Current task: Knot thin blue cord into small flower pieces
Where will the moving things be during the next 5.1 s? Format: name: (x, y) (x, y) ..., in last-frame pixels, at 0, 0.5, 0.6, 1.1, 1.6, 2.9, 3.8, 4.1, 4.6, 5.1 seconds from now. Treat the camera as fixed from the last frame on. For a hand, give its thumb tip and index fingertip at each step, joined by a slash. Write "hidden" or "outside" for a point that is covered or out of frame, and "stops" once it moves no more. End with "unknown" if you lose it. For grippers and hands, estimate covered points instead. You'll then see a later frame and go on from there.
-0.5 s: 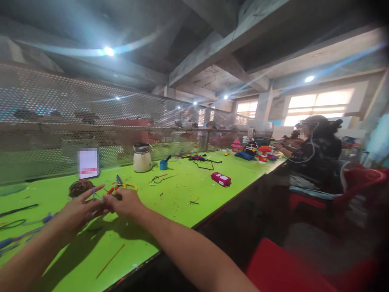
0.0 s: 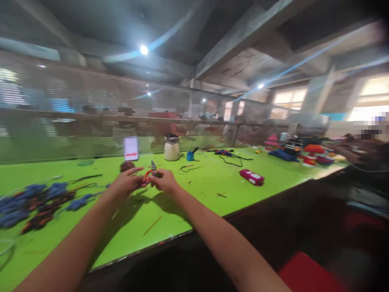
blue cord flower piece: (132, 182) (122, 187) (125, 189) (120, 187) (121, 187) (148, 176) (153, 179) (148, 176) stops
green crochet hook: (156, 174) (156, 175) (157, 176) (161, 169) (158, 172) (164, 173) (171, 185) stops
right hand: (146, 176)/(148, 177) (149, 173)/(152, 176) (151, 171)/(154, 174) (153, 169)/(155, 172) (149, 171)/(149, 173) (157, 169)/(157, 173) (154, 178)/(154, 178) (154, 172)/(155, 175) (148, 178)/(151, 179) (149, 180)/(155, 180)

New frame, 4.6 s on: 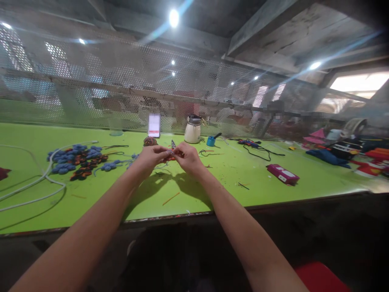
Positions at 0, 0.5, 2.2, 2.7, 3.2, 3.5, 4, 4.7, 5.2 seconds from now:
blue cord flower piece: (171, 152) (171, 154) (163, 146) (153, 144) (158, 140) (159, 141) (161, 142) (158, 142) (161, 141)
red and yellow scissors: (173, 148) (173, 148) hidden (188, 148) (155, 191) (156, 189) (161, 189) (158, 193) (162, 186)
left hand: (173, 153)/(172, 153) (174, 156)/(173, 156) (164, 144)/(165, 144) (155, 142)/(155, 140) (153, 139)/(150, 137) (155, 139)/(152, 137) (158, 141)/(157, 138) stops

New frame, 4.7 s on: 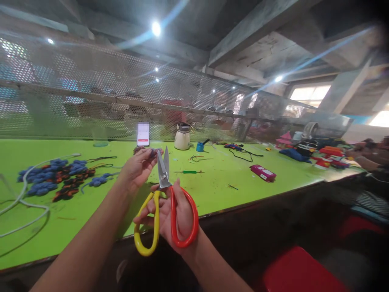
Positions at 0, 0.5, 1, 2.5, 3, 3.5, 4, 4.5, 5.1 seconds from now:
blue cord flower piece: (154, 152) (157, 151) (159, 155) (157, 155) (164, 161) (167, 163) (168, 162) (171, 167) (171, 166)
red and yellow scissors: (165, 202) (167, 195) (172, 196) (182, 180) (188, 183) stops
left hand: (154, 150)/(152, 148) (154, 150)/(153, 148) (159, 153)/(158, 153) (158, 153)/(161, 152) (164, 160)/(166, 159) (167, 162)/(166, 160) (167, 161)/(168, 159) (172, 166)/(174, 162) (172, 165)/(174, 161)
right hand: (182, 177)/(157, 188) (183, 173)/(159, 181) (185, 176)/(164, 182) (182, 180)/(180, 175) (166, 157)/(160, 154) (168, 164)/(168, 164) (171, 161)/(171, 162) (171, 164)/(169, 165) (190, 156)/(188, 154)

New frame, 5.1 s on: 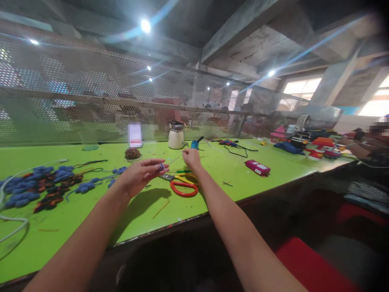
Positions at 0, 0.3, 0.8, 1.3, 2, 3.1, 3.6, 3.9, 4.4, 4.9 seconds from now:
blue cord flower piece: (162, 167) (157, 165) (158, 164) (158, 161) (158, 158) (165, 169) (164, 169) (156, 161) (158, 160) (158, 163)
left hand: (161, 167)/(164, 162) (158, 163)/(159, 159) (162, 171)/(162, 159) (161, 167)/(159, 164) (158, 163)/(156, 164) (164, 174)/(167, 173) (162, 174)/(164, 172) (157, 165)/(158, 163) stops
right hand: (183, 155)/(181, 154) (177, 152)/(175, 150) (160, 161)/(162, 163) (161, 160)/(163, 162) (159, 165)/(163, 167) (161, 164)/(165, 166) (161, 164)/(165, 166) (165, 159)/(168, 161) (161, 159)/(160, 160) (162, 161)/(164, 164)

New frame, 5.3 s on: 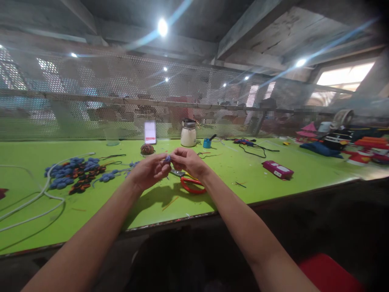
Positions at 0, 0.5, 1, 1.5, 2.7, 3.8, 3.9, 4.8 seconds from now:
left hand: (166, 155)/(168, 160) (171, 160)/(171, 158) (170, 161)/(170, 162) (173, 163)/(173, 160) (171, 161)/(171, 159) (169, 159)/(166, 157) stops
right hand: (171, 156)/(175, 159) (171, 155)/(175, 157) (171, 154)/(174, 158) (172, 155)/(175, 157) (175, 147)/(177, 150) (171, 159)/(171, 163) (171, 159)/(171, 162) (167, 160)/(168, 162)

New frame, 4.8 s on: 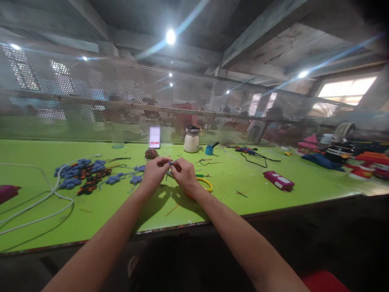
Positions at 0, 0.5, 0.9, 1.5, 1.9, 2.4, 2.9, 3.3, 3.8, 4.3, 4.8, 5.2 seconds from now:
blue cord flower piece: (171, 163) (172, 165) (171, 165) (173, 161) (173, 160) (175, 164) (179, 161) (178, 164) (177, 167) (176, 164) (176, 163) (175, 160)
left hand: (171, 164)/(172, 161) (170, 166)/(171, 163) (170, 166)/(171, 162) (172, 160)/(173, 161) (174, 161)/(171, 161) (177, 169)/(175, 170) (175, 168)/(179, 164) (177, 167)/(177, 167) (176, 165)/(177, 167) (177, 167)/(177, 166) (177, 166)/(177, 165) (176, 164)/(175, 160)
right hand: (172, 167)/(172, 168) (174, 167)/(173, 168) (173, 167)/(173, 168) (176, 162)/(173, 161) (175, 161)/(173, 160) (179, 165)/(180, 167) (181, 161)/(182, 162) (178, 164)/(180, 165) (176, 163)/(179, 166) (176, 162)/(179, 164) (176, 162)/(177, 163) (182, 157)/(180, 160)

